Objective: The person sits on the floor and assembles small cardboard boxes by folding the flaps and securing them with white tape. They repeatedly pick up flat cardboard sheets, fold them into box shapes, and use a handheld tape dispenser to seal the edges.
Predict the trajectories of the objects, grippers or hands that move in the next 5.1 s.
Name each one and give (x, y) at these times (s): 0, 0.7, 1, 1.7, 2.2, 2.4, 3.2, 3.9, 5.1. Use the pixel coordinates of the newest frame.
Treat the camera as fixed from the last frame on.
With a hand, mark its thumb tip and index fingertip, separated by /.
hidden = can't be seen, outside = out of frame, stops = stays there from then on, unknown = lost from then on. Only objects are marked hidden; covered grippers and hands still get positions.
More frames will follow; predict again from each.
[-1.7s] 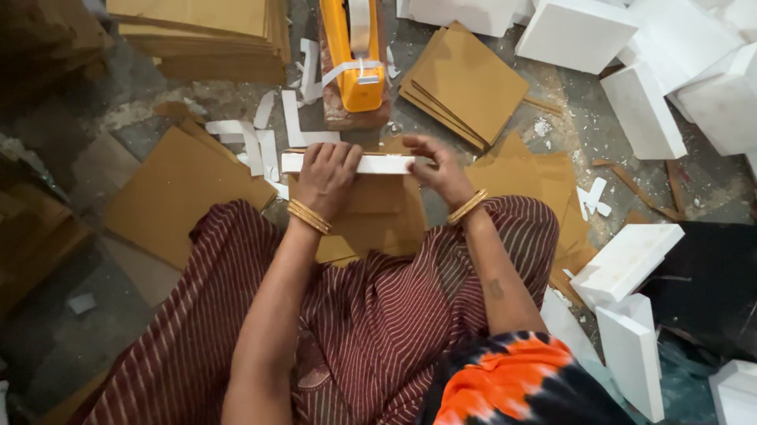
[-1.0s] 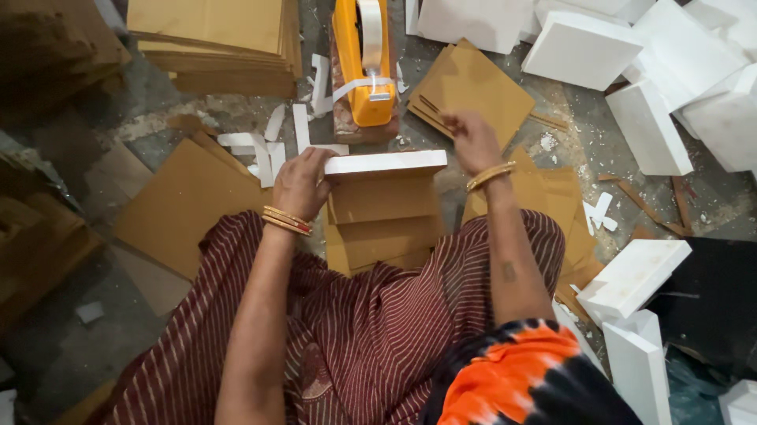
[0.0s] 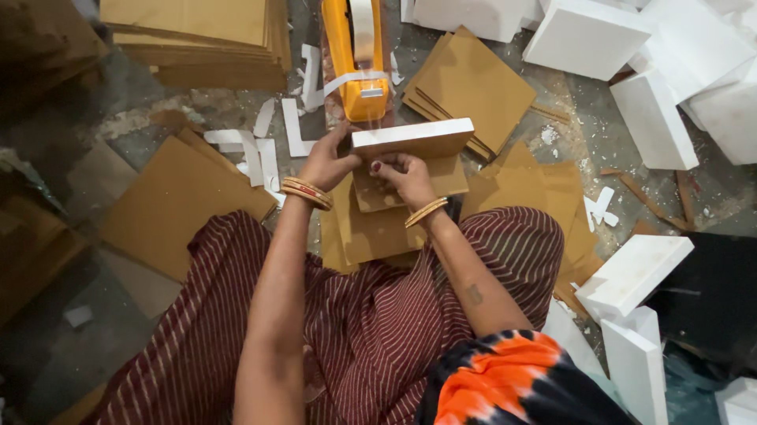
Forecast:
white foam piece faced with brown cardboard: (412, 149) (411, 149) (412, 164) (410, 173) (382, 152) (389, 167) (343, 179) (348, 167) (358, 208)
left hand: (359, 159)/(360, 131) (365, 168)/(357, 133) (354, 176)/(355, 150) (355, 188)/(349, 168) (370, 188)/(340, 160) (351, 186)/(338, 158) (342, 167)/(344, 153) (346, 167)/(349, 142) (362, 195)/(368, 180)
right hand: (377, 164)/(376, 161) (385, 128)/(391, 117) (363, 137)/(369, 132) (379, 140)/(385, 131) (413, 156)/(424, 129) (414, 175)/(428, 156) (390, 121)/(389, 123) (394, 169)/(402, 164) (393, 172)/(388, 160)

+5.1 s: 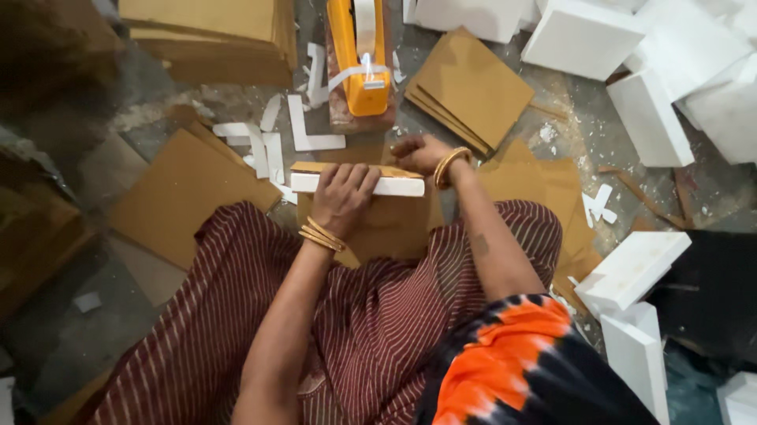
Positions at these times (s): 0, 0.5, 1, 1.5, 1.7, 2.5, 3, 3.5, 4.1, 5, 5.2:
white foam piece faced with brown cardboard: (364, 195) (384, 176) (400, 169) (412, 148) (413, 140) (415, 145) (415, 143) (414, 136) stops
left hand: (368, 183)/(374, 168) (340, 181)/(351, 153) (356, 174)/(355, 148) (362, 158)/(360, 123) (365, 145)/(359, 116) (381, 156)/(365, 124) (368, 153)/(365, 128) (366, 145)/(362, 117) (366, 141)/(360, 116) (365, 137)/(366, 117) (385, 137)/(363, 124)
right hand: (398, 165)/(393, 153) (431, 171)/(427, 144) (382, 66)/(380, 69) (389, 162)/(385, 156) (384, 156)/(380, 150) (397, 175)/(396, 167) (390, 137)/(394, 121) (386, 154)/(384, 136) (389, 154)/(389, 142) stops

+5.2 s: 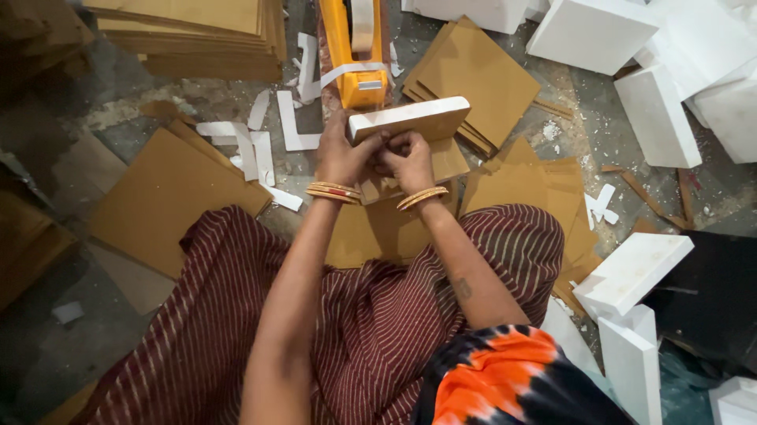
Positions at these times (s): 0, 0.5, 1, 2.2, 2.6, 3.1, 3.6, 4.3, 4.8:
white foam piece faced with brown cardboard: (408, 133) (408, 139) (412, 155) (414, 198) (415, 196) (414, 194) (414, 154) (96, 283) hidden
left hand: (382, 136)/(358, 122) (376, 155)/(359, 112) (370, 166)/(366, 133) (354, 195)/(359, 164) (376, 202)/(363, 147) (386, 197)/(368, 140) (352, 179)/(331, 145) (370, 225)/(358, 187) (373, 221)/(356, 173)
right hand: (381, 150)/(390, 142) (402, 122)/(409, 111) (375, 116)/(381, 120) (398, 153)/(411, 141) (396, 197)/(407, 171) (396, 206)/(405, 172) (449, 169)/(464, 145) (346, 222)/(352, 188) (394, 154)/(392, 128)

